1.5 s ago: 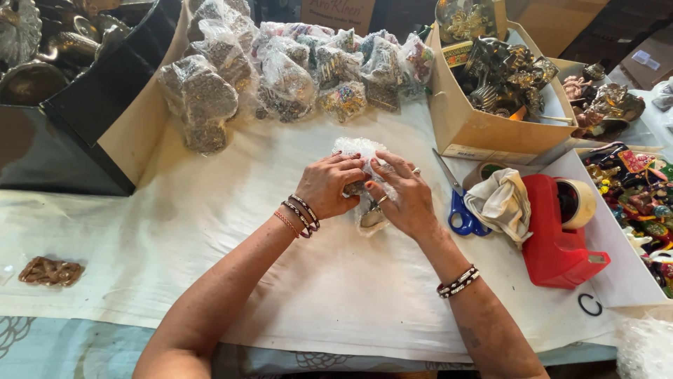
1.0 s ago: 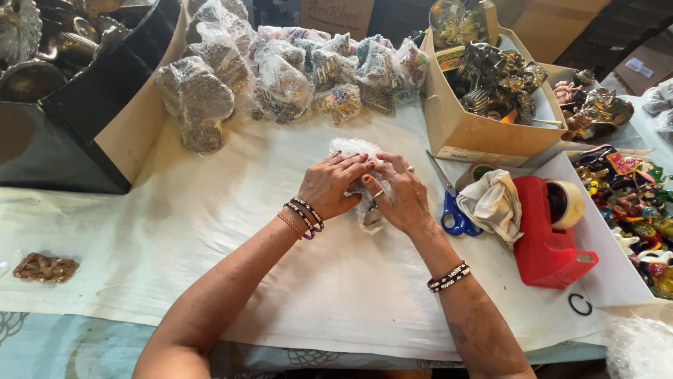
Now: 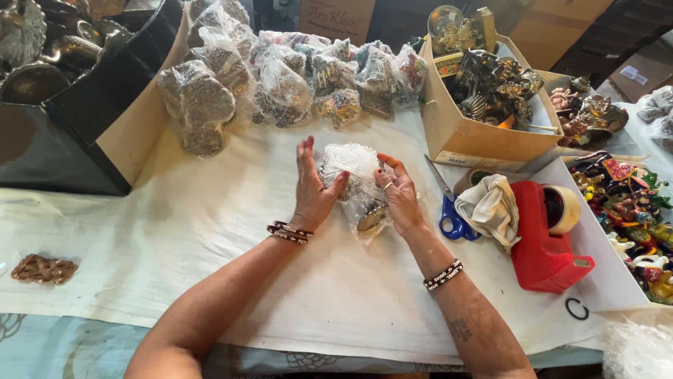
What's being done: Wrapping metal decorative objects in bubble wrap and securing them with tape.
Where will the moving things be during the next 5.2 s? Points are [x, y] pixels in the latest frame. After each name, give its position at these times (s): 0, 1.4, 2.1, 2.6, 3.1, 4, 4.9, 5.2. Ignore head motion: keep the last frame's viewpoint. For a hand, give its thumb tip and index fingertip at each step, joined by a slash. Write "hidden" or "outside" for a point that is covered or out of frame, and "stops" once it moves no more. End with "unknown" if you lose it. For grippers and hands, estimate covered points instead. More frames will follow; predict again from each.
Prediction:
scalloped brass pedestal lamp: [355, 187] [312, 187] [287, 175] [286, 175] [254, 165] stops
clear bubble wrap sheet: [355, 177] [338, 169] [291, 178] [288, 177] [260, 169] stops
blue-handled scissors: [448, 200] [448, 200] [448, 200] [448, 200] [429, 207] [356, 218] [352, 202] [351, 200]
left hand: [346, 172]/[318, 137] [325, 158]/[340, 131] [360, 219]/[339, 171] [339, 192]/[344, 178] [325, 170]/[321, 158] [346, 202]/[370, 180] [353, 195]/[345, 182] [355, 194]/[345, 181]
right hand: [379, 171]/[377, 156] [359, 182]/[350, 196] [382, 178]/[385, 176] [434, 188]/[431, 184] [428, 194]/[445, 194] [376, 228]/[367, 218] [389, 194]/[388, 191] [389, 205]/[385, 197]

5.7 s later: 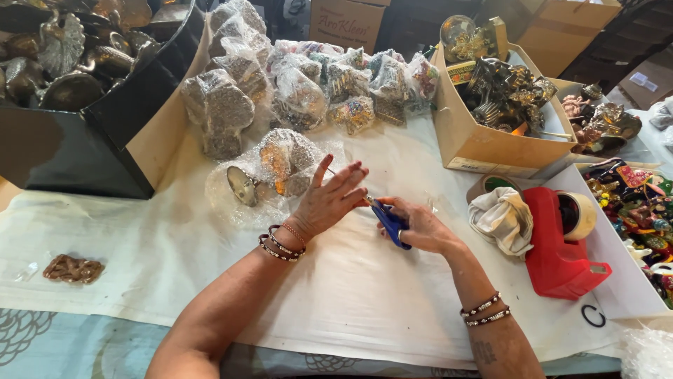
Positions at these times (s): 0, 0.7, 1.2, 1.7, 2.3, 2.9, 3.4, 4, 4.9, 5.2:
scalloped brass pedestal lamp: [271, 173] [271, 170] [268, 168] [267, 169] [262, 191] [288, 202] [304, 196] [298, 190] [280, 171] [279, 177]
clear bubble wrap sheet: [273, 177] [277, 174] [277, 170] [277, 176] [294, 188] [303, 211] [322, 203] [307, 201] [311, 183] [303, 178]
blue-handled scissors: [379, 207] [396, 187] [391, 189] [398, 183] [403, 191] [406, 190] [402, 186] [382, 193] [407, 180] [418, 175]
left hand: [366, 204]/[361, 187] [333, 165]/[334, 158] [315, 152]/[320, 150] [332, 162]/[333, 163] [354, 155]/[345, 156] [261, 176]/[252, 152] [284, 195]/[261, 199] [273, 189]/[248, 196] [237, 166]/[229, 171] [241, 170]/[227, 173]
right hand: [391, 233]/[379, 201] [387, 210]/[394, 183] [391, 210]/[385, 190] [388, 210]/[389, 181] [381, 207]/[388, 183] [381, 205]/[388, 182] [386, 210]/[386, 178] [364, 218]/[377, 180] [389, 202]/[399, 176] [395, 192]/[408, 170]

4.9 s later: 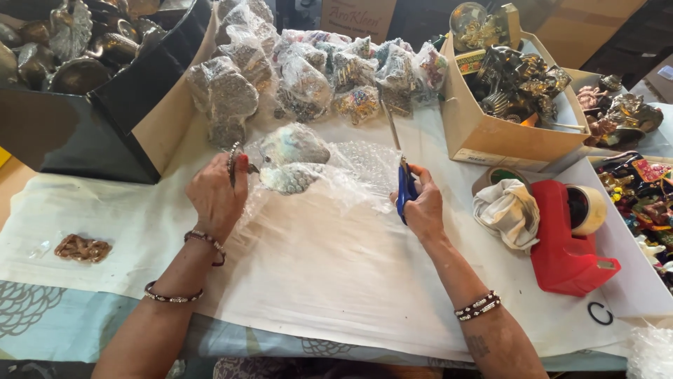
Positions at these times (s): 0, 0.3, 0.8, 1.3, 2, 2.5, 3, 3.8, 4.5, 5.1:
scalloped brass pedestal lamp: [282, 160] [282, 166] [234, 152] [245, 171] [263, 164] stops
clear bubble wrap sheet: [316, 174] [307, 169] [263, 152] [261, 154] [242, 157] [248, 158] [268, 165] [261, 164] [263, 159] [257, 159]
blue-handled scissors: [403, 168] [414, 165] [403, 170] [393, 173] [368, 193] [371, 191] [376, 196] [395, 182] [390, 184] [373, 191]
left hand: [243, 156]/[235, 160] [247, 160]/[233, 163] [198, 150]/[187, 163] [289, 194]/[290, 185] [321, 157]/[319, 152] [320, 169]/[322, 166] [338, 204]/[335, 201] [336, 169]/[327, 175] [337, 170]/[340, 158] [316, 166]/[318, 161]
right hand: [394, 195]/[406, 169] [400, 186]/[415, 164] [391, 189]/[407, 167] [387, 200]/[398, 171] [377, 202]/[367, 199] [379, 202]/[365, 197] [378, 207]/[374, 202] [389, 193]/[393, 185] [388, 195]/[387, 185] [381, 198]/[366, 198]

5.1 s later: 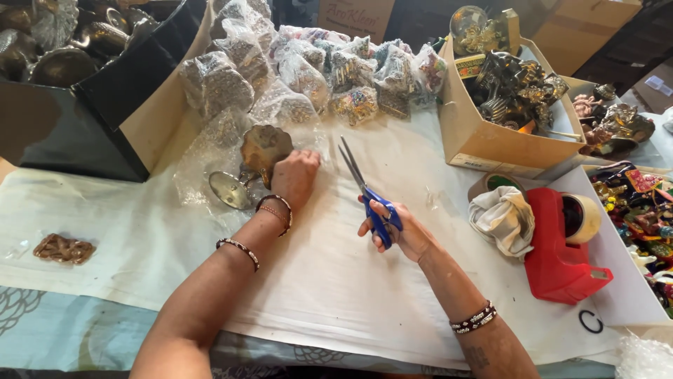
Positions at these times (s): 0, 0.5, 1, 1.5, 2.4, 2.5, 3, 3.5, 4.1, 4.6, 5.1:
blue-handled scissors: [367, 193] [354, 203] [357, 199] [356, 199] [357, 203] [357, 202] [359, 200] stops
left hand: [309, 165]/[311, 159] [319, 166]/[315, 152] [328, 170]/[328, 167] [331, 171]/[328, 170] [326, 165]/[323, 163] [326, 164]/[322, 164] [334, 171]/[331, 171] [334, 170]/[336, 166] stops
right hand: [375, 200]/[359, 200] [360, 214]/[350, 214] [363, 207]/[351, 210] [363, 208]/[349, 209] [365, 211]/[350, 212] [365, 210]/[350, 212] [366, 207]/[351, 209] [365, 209]/[351, 209] [362, 223]/[350, 212] [368, 211]/[352, 207] [366, 214]/[352, 210]

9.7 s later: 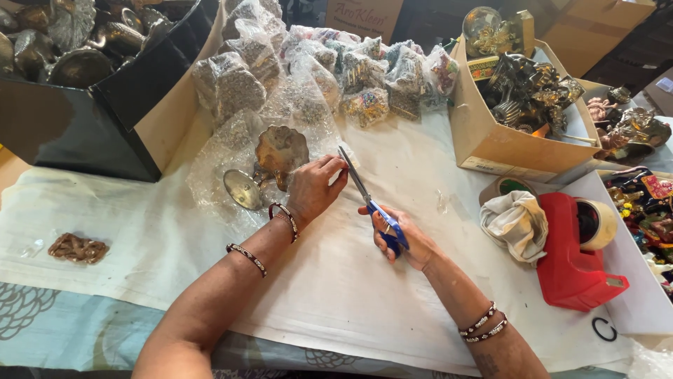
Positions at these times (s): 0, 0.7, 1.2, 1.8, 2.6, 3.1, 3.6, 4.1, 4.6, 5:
blue-handled scissors: [371, 203] [370, 206] [371, 206] [369, 208] [368, 206] [370, 206] [370, 207] [372, 206] [412, 187] [412, 185]
left hand: [345, 173]/[344, 166] [338, 164]/[337, 161] [342, 171]/[341, 166] [332, 157]/[330, 155] [338, 167]/[337, 162] [336, 163]/[333, 157] [338, 167]/[336, 161] [339, 167]/[338, 163] [337, 165]/[335, 160] [351, 190]/[351, 187]
right hand: [374, 211]/[359, 213] [374, 212]/[358, 219] [374, 213]/[360, 217] [373, 215]/[358, 217] [374, 220]/[359, 216] [372, 216]/[357, 217] [372, 218]/[359, 219] [372, 218]/[358, 215] [389, 214]/[411, 186] [413, 207]/[421, 192]

